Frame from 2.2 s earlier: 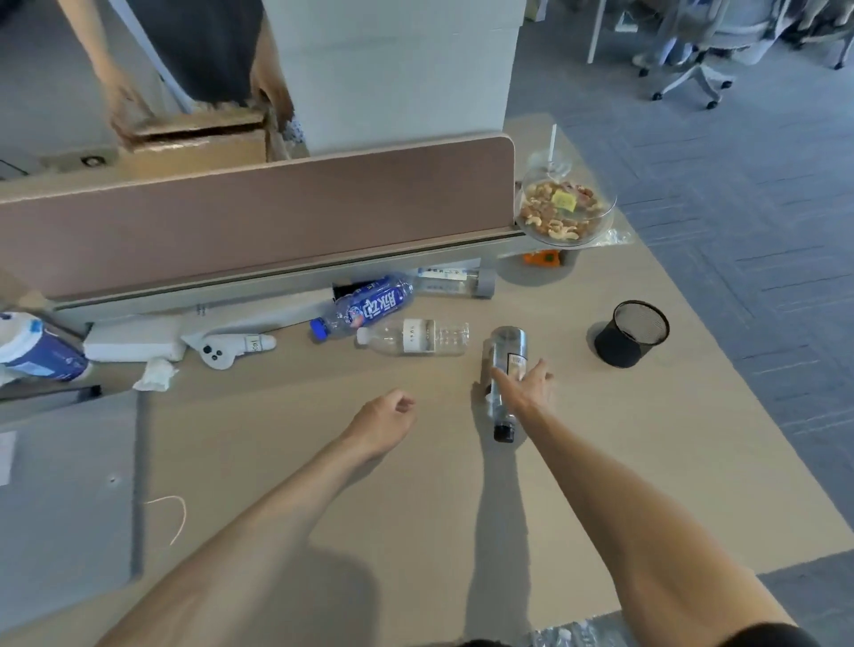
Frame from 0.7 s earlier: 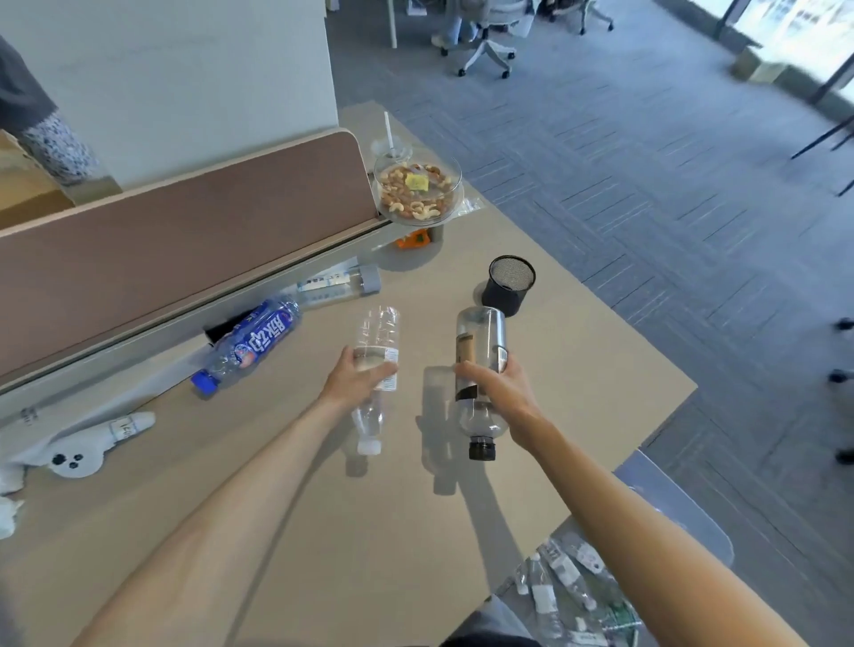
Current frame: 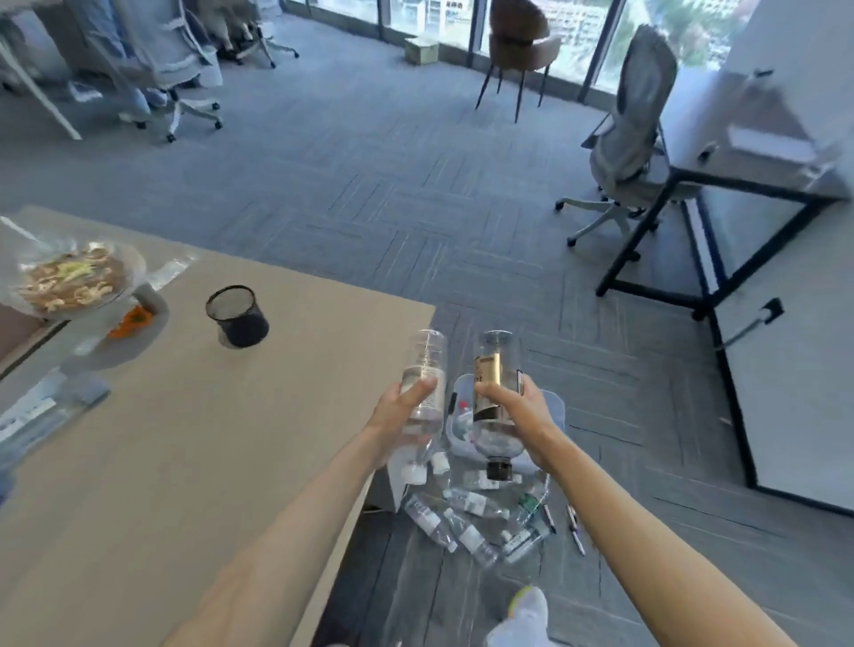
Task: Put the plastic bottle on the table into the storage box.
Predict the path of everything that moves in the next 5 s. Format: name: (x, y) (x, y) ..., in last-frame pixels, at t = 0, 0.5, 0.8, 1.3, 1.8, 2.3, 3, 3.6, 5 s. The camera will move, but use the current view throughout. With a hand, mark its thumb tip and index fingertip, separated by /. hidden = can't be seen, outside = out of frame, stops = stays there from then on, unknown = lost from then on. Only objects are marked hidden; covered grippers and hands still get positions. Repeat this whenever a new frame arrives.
clear bottle with black cap and gold label: (496, 400) (611, 457) (566, 457) (523, 424) (523, 424) (523, 424) (523, 424) hidden hidden
clear bottle with white label: (422, 403) (539, 408) (513, 402) (489, 414) (502, 424) (516, 402) (559, 379) hidden hidden
bottle with blue label and blue cap: outside outside outside outside outside outside outside outside (7, 536)
left hand: (444, 375)/(429, 378) (557, 384)/(527, 400) (526, 384)/(509, 400) (497, 406)/(479, 411) (510, 427)/(487, 421) (527, 403)/(503, 395) (538, 408)/(523, 403) (493, 406)/(476, 390) (40, 534)/outside
right hand: (472, 386)/(492, 380) (622, 415)/(637, 436) (571, 417)/(579, 426) (537, 418)/(554, 420) (550, 449)/(557, 451) (549, 436)/(553, 436) (579, 409)/(581, 404) (545, 391)/(534, 363) (133, 436)/(143, 412)

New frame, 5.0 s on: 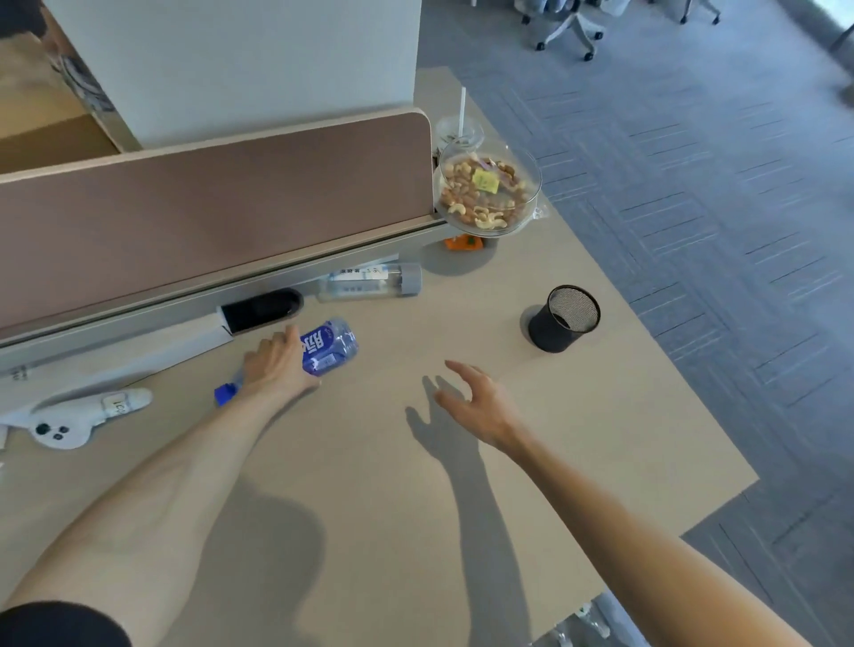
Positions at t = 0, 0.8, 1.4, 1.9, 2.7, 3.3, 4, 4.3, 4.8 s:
bottle with blue label and blue cap: (296, 359) (282, 407) (257, 395) (247, 448) (489, 504) (693, 637) (673, 582) (646, 562) (633, 575)
cylindrical clear bottle with gray cap: (370, 280) (370, 280) (359, 282) (328, 343) (573, 501) outside outside outside (674, 626)
left hand: (317, 384)/(291, 341) (295, 373)/(298, 378) (268, 365)/(270, 371) (256, 423)/(259, 423) (540, 563)/(536, 559) outside outside/(786, 645) (800, 631)/(766, 616) outside/(777, 645)
right hand: (437, 390)/(447, 362) (401, 339)/(402, 315) (373, 309)/(377, 274) (323, 373)/(336, 351) (586, 619)/(591, 588) outside outside outside outside

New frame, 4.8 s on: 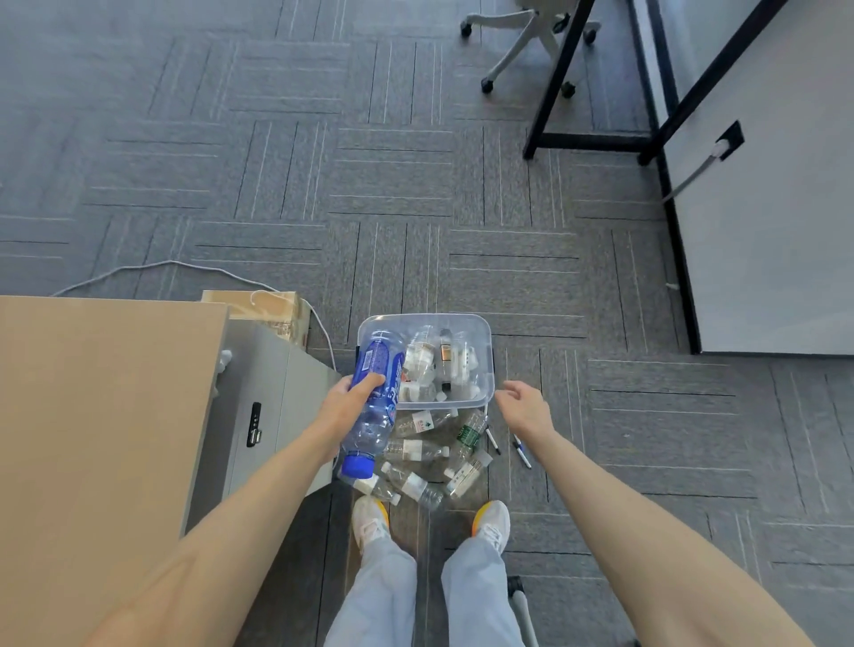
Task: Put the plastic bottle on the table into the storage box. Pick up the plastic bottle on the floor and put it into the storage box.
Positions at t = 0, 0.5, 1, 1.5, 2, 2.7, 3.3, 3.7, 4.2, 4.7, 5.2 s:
bottle with blue label and blue cap: (372, 402) (391, 399) (382, 361) stops
clear bottle with white label: (374, 487) (374, 487) (374, 487) (374, 487) (374, 487) (374, 487) (374, 487) (374, 487) (366, 486) (380, 520) (368, 518)
left hand: (380, 377)/(375, 385) (402, 391)/(387, 388) (394, 360)/(379, 344) (399, 391)/(389, 376) (386, 487)/(375, 470) (380, 575)/(373, 563) (407, 570)/(397, 557) (381, 494)/(367, 498) (379, 477)/(356, 492) (390, 520)/(370, 519) (379, 517)/(357, 520)
right hand: (499, 392)/(504, 383) (470, 432)/(478, 404) (473, 445)/(475, 435) (462, 415)/(465, 401) (449, 453)/(450, 422) (435, 546)/(431, 508) (441, 537)/(435, 511) (411, 483)/(409, 462) (408, 467)/(407, 446) (414, 506)/(415, 484) (408, 503)/(412, 472)

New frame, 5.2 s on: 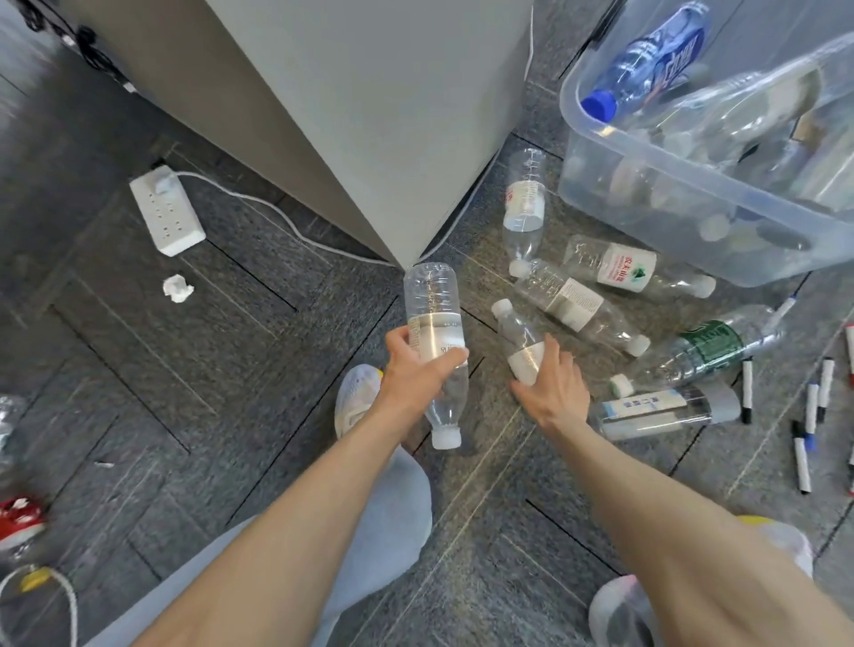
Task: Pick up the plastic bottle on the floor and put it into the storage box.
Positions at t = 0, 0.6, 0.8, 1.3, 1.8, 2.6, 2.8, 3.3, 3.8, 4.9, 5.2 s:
clear bottle with white label: (436, 350) (563, 263) (635, 193) outside (712, 66) stops
clear bottle with white, red and green label: (528, 358) (777, 258) outside outside outside (843, 100) stops
clear bottle with white label: (578, 307) (578, 307) (578, 307) (578, 307) (578, 307) (578, 307) (578, 307) (578, 307) (572, 320) (589, 241) (534, 206)
left hand: (464, 348)/(418, 333) (649, 254)/(551, 238) (741, 160)/(626, 153) outside (799, 72)/(763, 24) (777, 105)/(722, 99) (790, 197)/(738, 174) (605, 323)/(595, 294) (559, 336)/(588, 295) (644, 222)/(582, 222) (565, 185)/(537, 193)
right hand: (513, 381)/(552, 337) (755, 241)/(778, 232) outside outside outside outside outside (735, 302)/(737, 254) (661, 310)/(662, 262) (718, 336)/(738, 247) (634, 282)/(656, 226)

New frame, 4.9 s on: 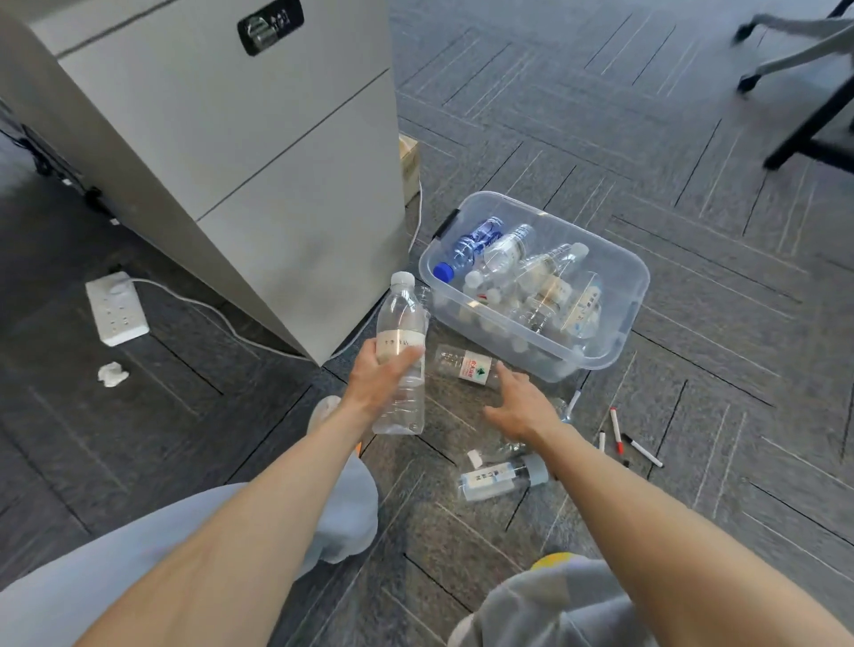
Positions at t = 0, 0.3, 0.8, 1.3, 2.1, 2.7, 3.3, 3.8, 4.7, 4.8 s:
clear bottle with white label: (400, 354) (386, 333) (383, 336) (429, 325) (522, 242) (522, 260) stops
clear bottle with white, red and green label: (472, 367) (472, 367) (466, 377) (501, 350) (605, 334) (615, 343) (527, 263) (484, 226) stops
left hand: (421, 346)/(402, 343) (401, 321)/(391, 323) (400, 325)/(387, 328) (459, 308)/(438, 310) (540, 260)/(513, 231) (518, 279)/(498, 252) (446, 264)/(437, 254) (408, 243)/(396, 242) (429, 298)/(415, 292) (424, 315)/(413, 311)
right hand: (486, 408)/(499, 358) (466, 377)/(482, 341) (461, 392)/(468, 361) (489, 341)/(502, 340) (605, 314)/(606, 320) (616, 324)/(623, 334) (522, 227)/(533, 250) (513, 200)/(531, 229) (472, 308)/(483, 302) (461, 329)/(473, 318)

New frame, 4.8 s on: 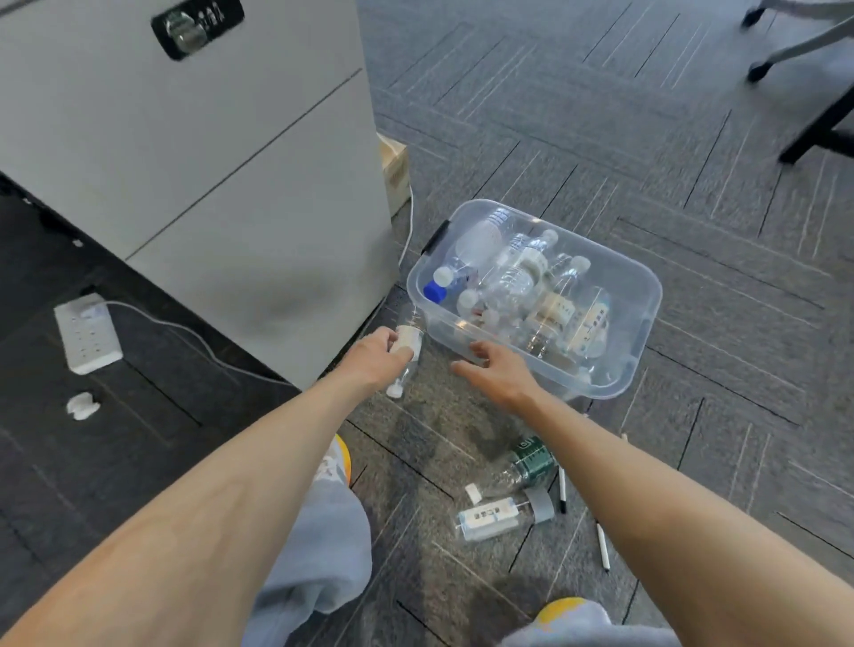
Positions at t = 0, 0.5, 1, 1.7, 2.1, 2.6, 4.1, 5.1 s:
clear bottle with white and red label: (406, 351) (406, 345) (389, 373) (434, 545) (442, 502) (421, 451) (504, 295) (579, 352)
cylindrical clear bottle with gray cap: (503, 515) (503, 515) (503, 515) (503, 515) (503, 515) (499, 518) (632, 325) (634, 335)
left hand: (409, 347)/(398, 340) (425, 355)/(388, 341) (421, 372)/(372, 368) (507, 587)/(408, 505) (497, 533)/(419, 463) (454, 467)/(408, 435) (546, 304)/(483, 285) (609, 360)/(549, 334)
right hand: (451, 364)/(466, 347) (438, 386)/(449, 364) (478, 398)/(488, 380) outside/(661, 547) (602, 585)/(613, 486) (501, 555)/(494, 516) (626, 294)/(645, 319) (735, 405)/(733, 383)

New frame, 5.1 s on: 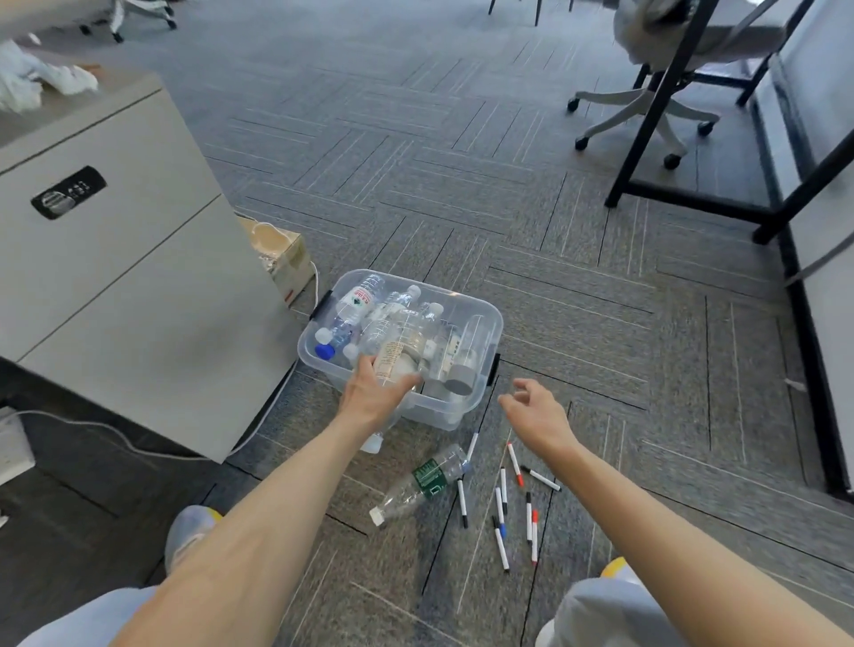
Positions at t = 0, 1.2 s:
clear bottle with white and red label: (394, 374) (432, 352)
left hand: (417, 375)/(381, 365) (339, 436)/(339, 427)
right hand: (503, 392)/(513, 377) (411, 481)/(424, 448)

